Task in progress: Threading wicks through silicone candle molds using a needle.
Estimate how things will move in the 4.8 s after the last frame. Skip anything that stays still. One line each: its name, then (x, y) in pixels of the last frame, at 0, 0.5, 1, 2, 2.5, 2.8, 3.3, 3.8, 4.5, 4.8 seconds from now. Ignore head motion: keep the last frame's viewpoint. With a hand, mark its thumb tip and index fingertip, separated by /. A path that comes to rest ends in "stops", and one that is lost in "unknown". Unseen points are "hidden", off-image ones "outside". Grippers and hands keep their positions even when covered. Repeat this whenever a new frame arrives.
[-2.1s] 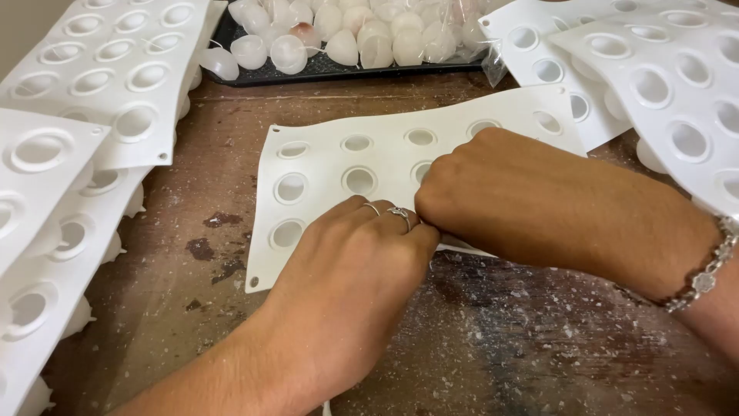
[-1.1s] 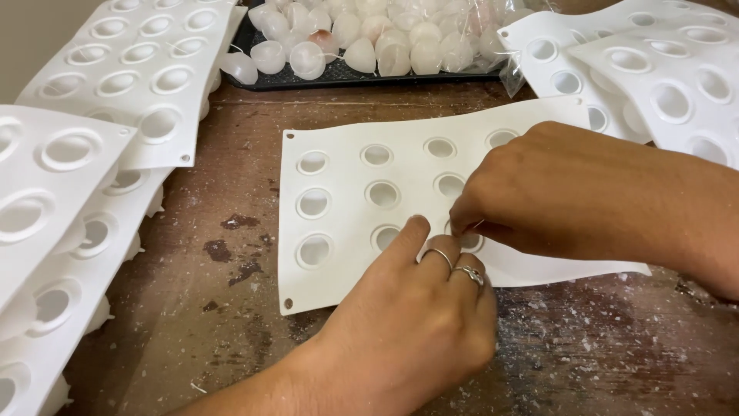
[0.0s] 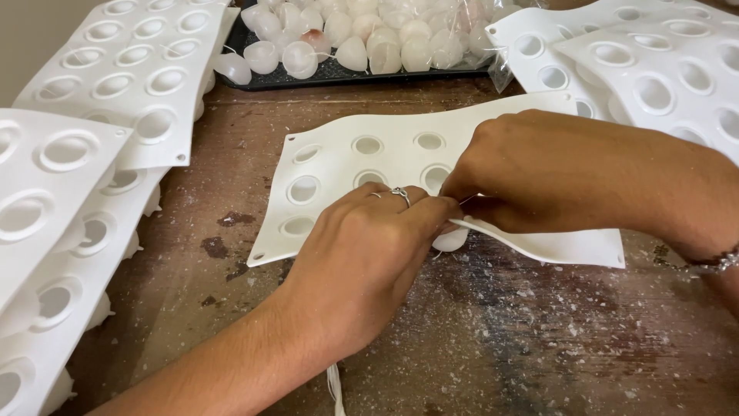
white silicone candle mold: (434, 181) (436, 185) (441, 191) (444, 152) stops
long metal needle: (468, 200) (470, 204) hidden hidden (425, 128) (430, 153) (454, 189) (476, 222) (473, 233) (482, 249)
bundle of white wicks: (335, 389) (335, 389) (335, 389) (335, 389) (335, 389) (359, 387) (383, 407) (384, 410) (386, 415) hidden
single white wick: hidden hidden hidden hidden hidden (367, 365) (407, 387) (500, 302) (524, 265) (524, 300)
left hand: (420, 236)/(442, 215) (426, 241)/(442, 221) (370, 166)/(325, 175) (496, 264)/(510, 203) (434, 164)/(439, 196) (444, 190)/(431, 216) (411, 277)/(420, 259) (465, 272)/(471, 272) (502, 291)/(492, 300) (506, 304)/(498, 311)
right hand: (472, 220)/(478, 214) (480, 218)/(476, 218) (573, 126)/(620, 131) (484, 206)/(449, 213) (346, 375)/(316, 357) (381, 363)/(370, 349) (454, 398)/(433, 377) (554, 297)/(556, 248) (576, 246)/(569, 208) (543, 309)/(531, 284)

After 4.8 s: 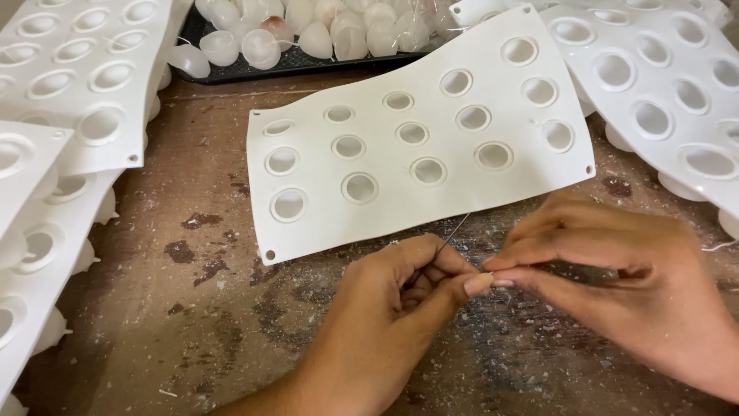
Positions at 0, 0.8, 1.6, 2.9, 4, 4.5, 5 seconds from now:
long metal needle: (453, 233) (451, 240) (404, 228) (478, 272) (481, 273) (484, 275) (485, 282)
single white wick: (497, 282) (496, 271) (493, 251) (513, 229) (499, 256) (502, 261) (524, 235)
left hand: (479, 286)/(472, 294) (478, 288)/(468, 299) (431, 236)/(467, 227) (471, 297)/(488, 284) (487, 294)/(503, 277) (489, 294)/(508, 274) (493, 303)/(508, 294)
right hand: (516, 289)/(503, 265) (528, 275)/(516, 260) (518, 257)/(501, 238) (540, 254)/(519, 242) (521, 256)/(503, 244) (525, 265)/(508, 249) (530, 281)/(519, 250)

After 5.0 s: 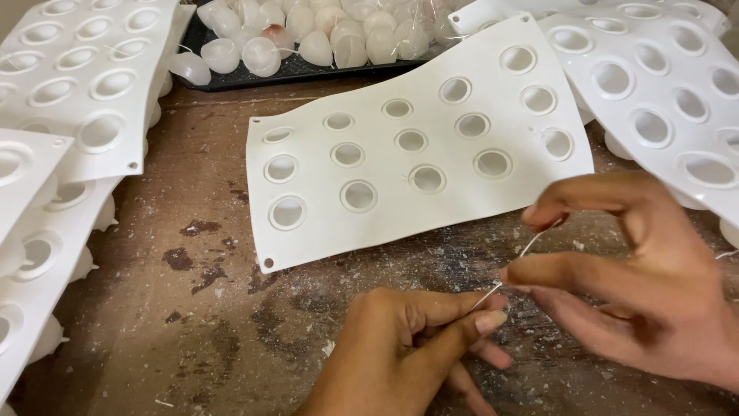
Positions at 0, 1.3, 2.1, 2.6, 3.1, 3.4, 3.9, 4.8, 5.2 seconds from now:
long metal needle: (486, 297) (502, 311) (491, 302) (490, 301) (479, 296) (480, 296) (475, 290) (471, 288) (472, 265)
single white wick: (525, 250) (481, 288) (498, 294) (494, 294) (489, 287) (487, 291) (481, 282) (488, 283) (489, 296)
left hand: (494, 319)/(509, 310) (490, 332)/(472, 263) (481, 320)/(483, 309) (485, 321)/(488, 306) (470, 317)/(477, 301) (471, 320)/(478, 304) (460, 318)/(468, 296) (449, 318)/(461, 296) (453, 333)/(470, 319)
right hand: (532, 296)/(520, 266) (548, 329)/(522, 300) (522, 333)/(517, 281) (509, 313)/(504, 294) (521, 300)/(507, 268) (507, 309)/(508, 290) (511, 308)/(493, 262) (538, 284)/(530, 283) (521, 340)/(493, 308)

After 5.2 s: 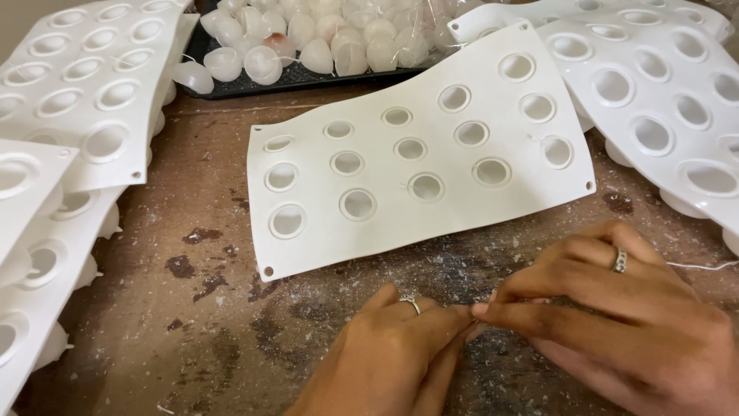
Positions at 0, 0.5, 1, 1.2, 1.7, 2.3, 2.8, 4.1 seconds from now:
white silicone candle mold: (410, 149) (410, 149) (413, 154) (424, 161) (432, 160) (432, 159) (437, 167) (443, 180)
long metal needle: (471, 268) (473, 245) (475, 228) (450, 280) (443, 288) (445, 288) (436, 287) (428, 275)
single white wick: (487, 299) (469, 309) (499, 273) (488, 328) (478, 334) (481, 335) (466, 327) (443, 302)
left hand: (452, 336)/(469, 322) (448, 305)/(457, 308) (335, 253)/(372, 193) (369, 223)/(388, 197) (379, 204)/(394, 196) (375, 206)/(393, 206) (390, 214)/(403, 207) (393, 256)/(415, 216)
right hand: (520, 343)/(492, 311) (513, 318)/(496, 290) (520, 289)/(505, 263) (521, 343)/(484, 306) (502, 343)/(482, 314) (491, 337)/(481, 313) (479, 331)/(466, 314) (464, 326)/(447, 300)

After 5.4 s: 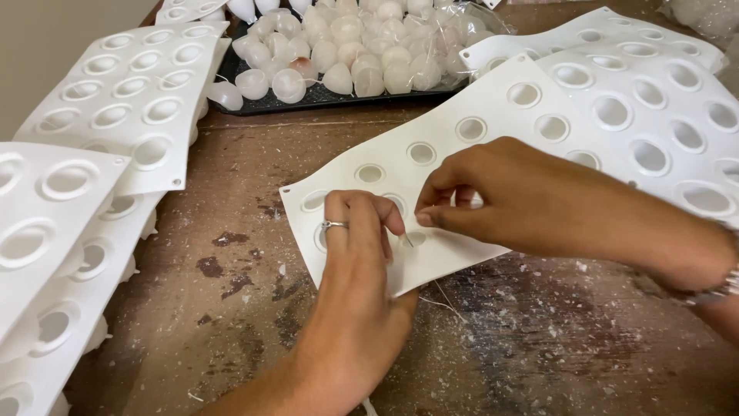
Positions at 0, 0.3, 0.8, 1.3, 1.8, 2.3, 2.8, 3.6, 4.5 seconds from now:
white silicone candle mold: (445, 185) (439, 181) (442, 194) (437, 199) (436, 191) stops
long metal needle: (409, 240) (422, 211) (412, 221) (410, 213) (422, 207) (433, 202) (414, 200) (414, 217) (485, 126)
single white wick: (445, 306) (457, 301) (430, 299) (422, 277) (413, 251) (418, 248) hidden hidden hidden
left hand: (389, 302)/(398, 226) (393, 289)/(404, 231) (410, 288)/(406, 243) (407, 272)/(398, 232) (376, 294)/(406, 243) (361, 285)/(391, 238) (366, 295)/(380, 254) (385, 283)/(386, 283) (386, 294)/(387, 270)
right hand: (424, 218)/(435, 210) (399, 239)/(422, 239) (393, 191)/(407, 208) (389, 157)/(395, 167) (420, 139)/(427, 141) (409, 241)/(407, 226) (394, 246)/(397, 223) (397, 240)/(407, 239) (451, 157)/(468, 137)

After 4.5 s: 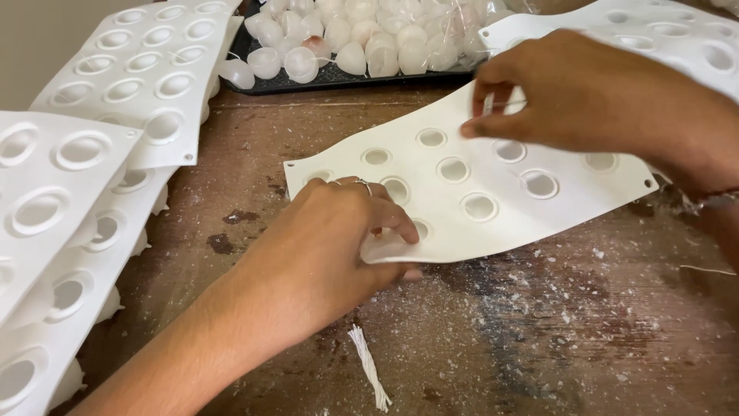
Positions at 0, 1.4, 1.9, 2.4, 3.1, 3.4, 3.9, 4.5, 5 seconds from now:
white silicone candle mold: (454, 171) (465, 164) (457, 156) stops
long metal needle: (508, 104) hidden hidden (435, 137) (422, 159) (462, 225) (457, 239) (469, 247) (474, 248)
bundle of white wicks: (368, 366) (368, 366) (368, 366) (368, 366) (445, 311) (495, 293) (493, 284) (490, 291) (493, 303)
left hand: (400, 274)/(401, 250) (350, 189)/(310, 189) (430, 214)/(406, 161) (400, 184)/(430, 154) (402, 227)/(433, 208) (479, 281)/(466, 269) (472, 285)/(468, 281) (473, 293)/(472, 284) (478, 293)/(472, 293)
right hand: (470, 136)/(488, 116) (574, 88)/(602, 57) (493, 44)/(477, 88) (463, 105)/(444, 87) (467, 319)/(454, 300) (522, 297)/(501, 272) (509, 297)/(500, 278) (503, 292)/(497, 275) (500, 296)/(491, 280)

